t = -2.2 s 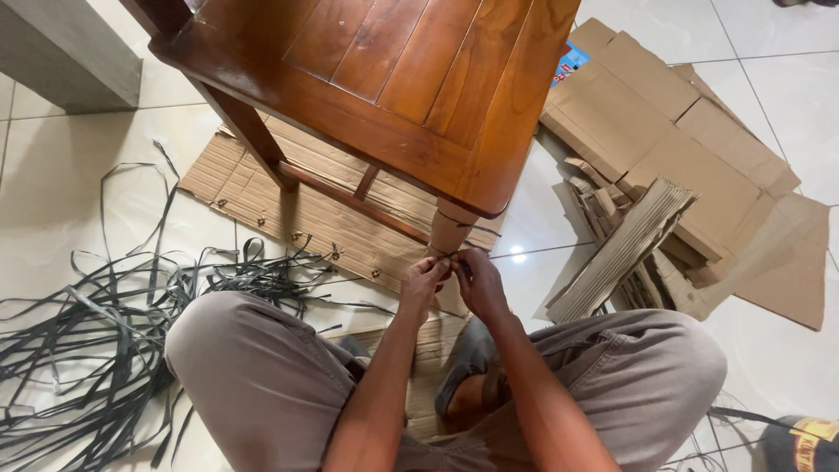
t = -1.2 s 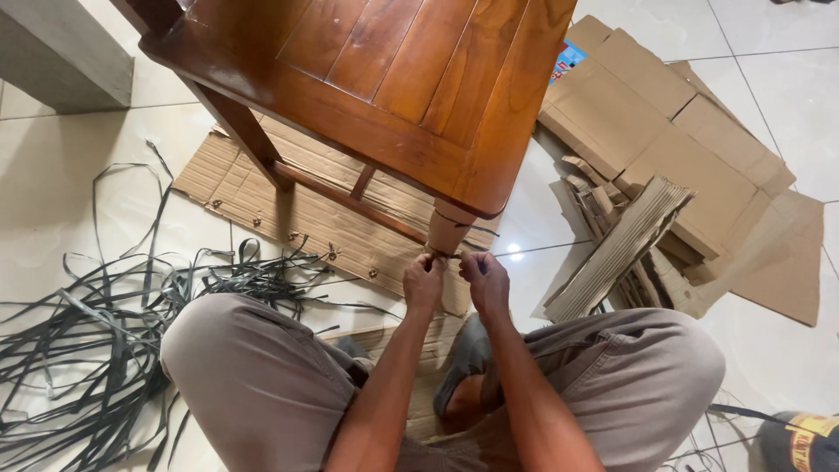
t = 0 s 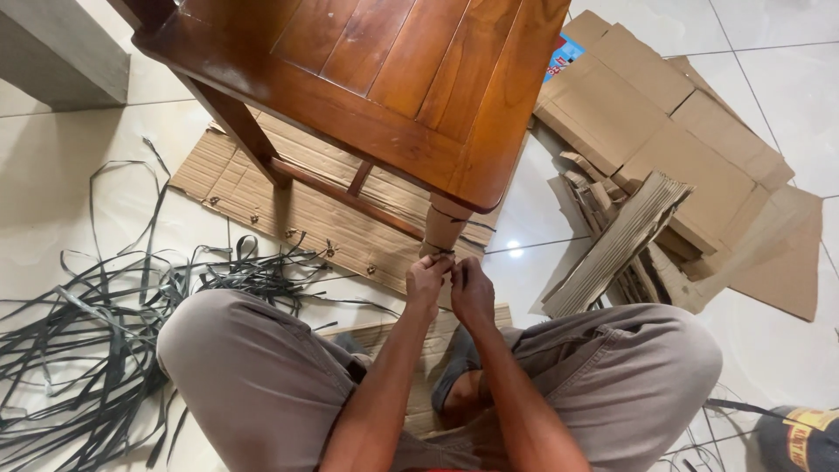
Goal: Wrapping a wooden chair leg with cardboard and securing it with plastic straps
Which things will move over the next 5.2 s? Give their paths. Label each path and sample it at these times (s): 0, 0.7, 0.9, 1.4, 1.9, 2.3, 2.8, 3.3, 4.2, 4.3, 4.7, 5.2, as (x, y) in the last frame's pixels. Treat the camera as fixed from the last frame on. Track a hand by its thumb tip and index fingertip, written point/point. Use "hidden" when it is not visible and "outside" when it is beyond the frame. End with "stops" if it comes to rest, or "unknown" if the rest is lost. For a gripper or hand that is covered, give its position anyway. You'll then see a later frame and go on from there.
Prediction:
black plastic strap: hidden hidden hidden hidden hidden hidden hidden (273, 292) (384, 320) (385, 321) (412, 317) (453, 255)
left hand: (453, 257)/(450, 260) (453, 256)/(452, 257) (454, 257)/(451, 260) (450, 257)/(448, 260) (448, 259)/(448, 259) (414, 272)/(414, 265) (344, 282)/(337, 277) (302, 304)/(296, 299) (383, 290)/(385, 286) (390, 293)/(391, 288) (410, 327)/(406, 331) (417, 260)/(415, 251)
right hand: (457, 267)/(459, 275) (454, 271)/(456, 277) (452, 269)/(454, 278) (450, 269)/(455, 283) (440, 279)/(444, 290) (416, 293)/(419, 303) (355, 315)/(361, 321) (338, 324)/(346, 329) (403, 277)/(395, 277) (400, 268)/(391, 269) (426, 270)/(426, 271) (492, 274)/(485, 280)

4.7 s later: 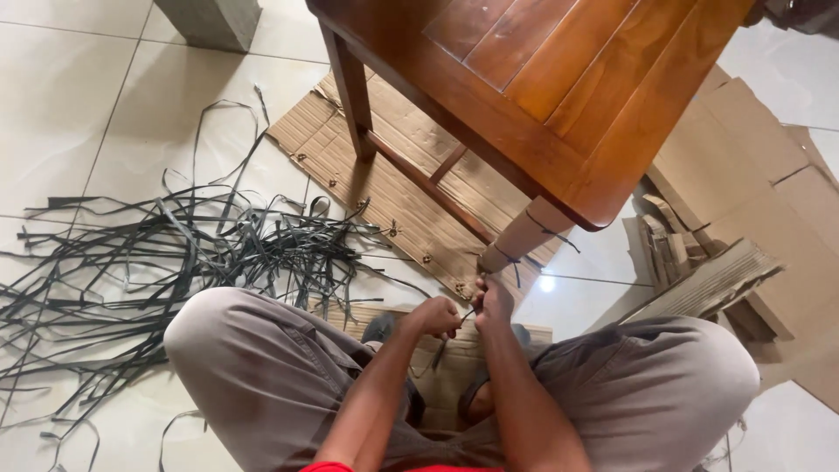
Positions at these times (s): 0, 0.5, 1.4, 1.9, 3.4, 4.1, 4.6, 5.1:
black plastic strap: (464, 316) (521, 267) (506, 271) (503, 276) stops
left hand: (462, 325)/(456, 327) (488, 262)/(486, 253) (488, 268)/(478, 265) (479, 279)/(477, 276) (498, 299)/(498, 297) (498, 300)/(496, 299) (493, 296)/(496, 294) (503, 287)/(502, 287)
right hand: (488, 275)/(487, 276) (553, 297)/(544, 300) (537, 268)/(537, 276) (528, 275)/(528, 281) (511, 287)/(509, 292) (510, 289)/(508, 295) (514, 286)/(517, 284) (520, 306)/(514, 300)

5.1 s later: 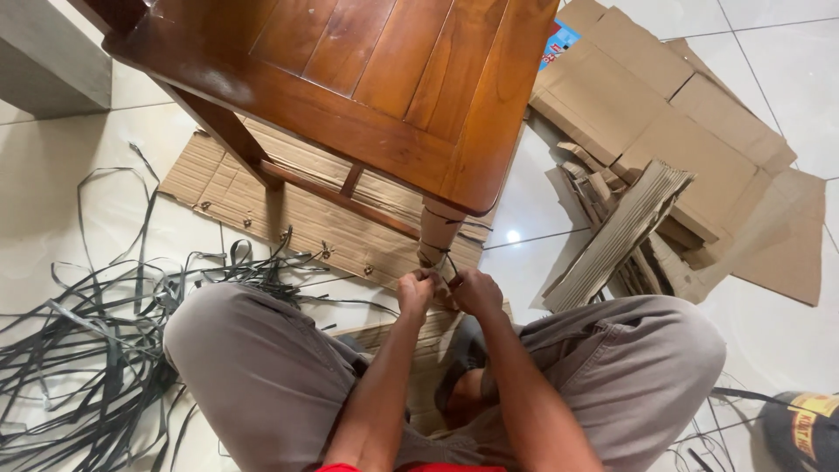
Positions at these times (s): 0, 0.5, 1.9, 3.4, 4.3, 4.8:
left hand: (439, 277)/(440, 276) (435, 277)/(438, 276) (434, 266)/(435, 267) (423, 266)/(419, 267) (436, 262)/(437, 269) (431, 261)/(439, 268)
right hand: (457, 292)/(450, 288) (447, 285)/(446, 274) (443, 266)/(443, 266) (459, 256)/(464, 259) (452, 266)/(452, 260) (451, 259)/(451, 260)

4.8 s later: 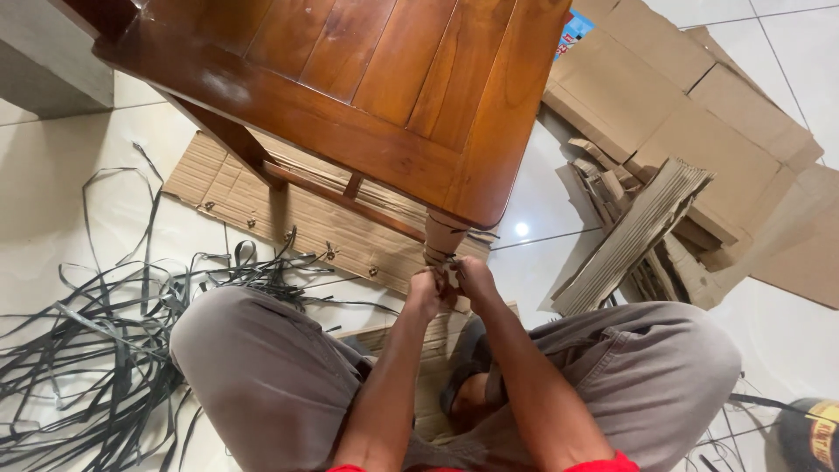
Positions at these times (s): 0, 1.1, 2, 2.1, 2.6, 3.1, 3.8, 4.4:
left hand: (435, 268)/(443, 275) (447, 278)/(445, 276) (439, 285)/(442, 279) (436, 284)/(439, 279) (431, 279)/(429, 281) (424, 274)/(429, 279) (438, 269)/(435, 269) (437, 269)/(434, 270)
right hand: (455, 267)/(455, 268) (447, 278)/(446, 284) (445, 272)/(447, 275) (446, 271)/(449, 275) (443, 277)/(442, 271) (440, 276)/(442, 269) (445, 272)/(450, 268) (441, 283)/(442, 272)

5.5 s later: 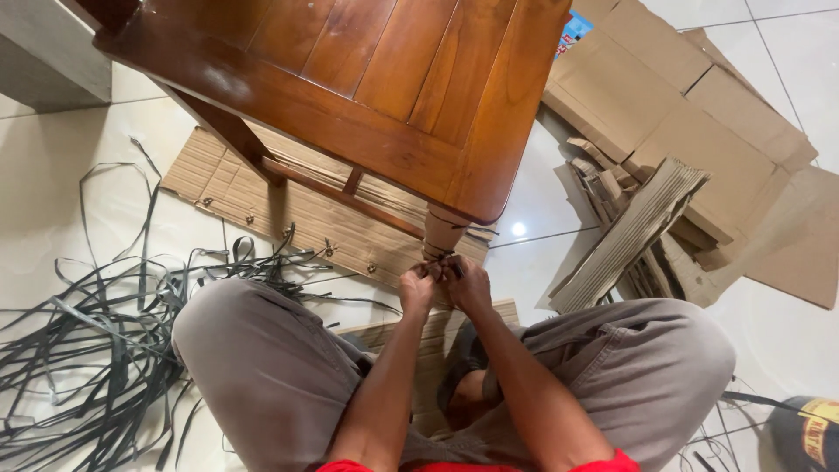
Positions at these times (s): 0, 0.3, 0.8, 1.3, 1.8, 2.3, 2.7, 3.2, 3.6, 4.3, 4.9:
wooden chair: (358, 84) (358, 84) (358, 84) (358, 84) (358, 84) (358, 84) (358, 84) (358, 84) (358, 84) (361, 49) (355, 25)
flat corrugated cardboard sheet: (321, 208) (321, 208) (321, 208) (321, 208) (321, 208) (321, 208) (321, 208) (321, 208) (321, 208) (321, 208) (343, 207)
left hand: (436, 270)/(433, 271) (435, 269)/(428, 274) (428, 266)/(426, 262) (436, 263)/(432, 258) (434, 269)/(429, 261) (429, 266)/(429, 260) (418, 250)/(415, 243) (414, 218)/(433, 213) (410, 209)/(416, 206) (228, 138)/(235, 122) (215, 65)/(240, 89)
right hand: (445, 270)/(447, 265) (444, 272)/(447, 269) (459, 266)/(460, 268) (449, 273)/(460, 281) (448, 287)/(457, 286) (455, 288)/(462, 291) (472, 248)/(474, 246) (451, 253)/(466, 219) (444, 245)/(463, 212) (493, 219)/(528, 169) (544, 155)/(559, 107)

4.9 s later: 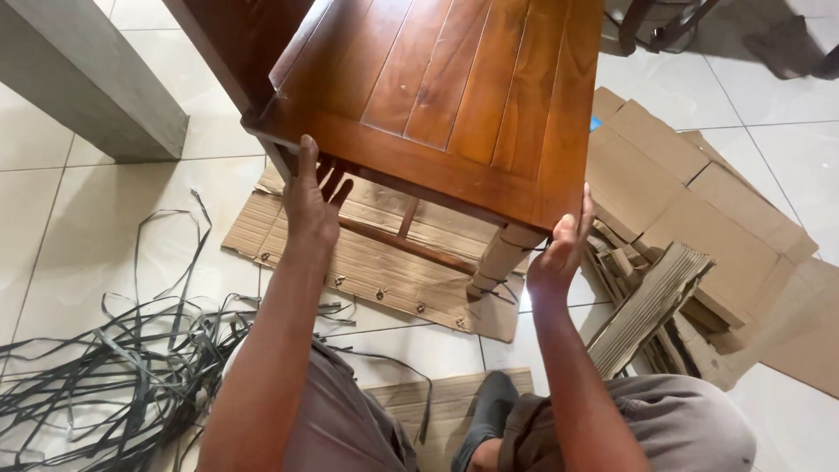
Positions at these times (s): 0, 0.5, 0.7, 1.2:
wooden chair: (413, 111) (425, 97) (429, 98) (435, 113)
flat corrugated cardboard sheet: (380, 256) (400, 235) (403, 234) (412, 247)
left hand: (306, 135)/(312, 152) (344, 128)/(342, 136) (347, 129)/(343, 136) (364, 157)/(346, 166)
right hand: (566, 223)/(579, 186) (595, 180)/(602, 141) (597, 179)/(604, 141) (619, 178)/(621, 137)

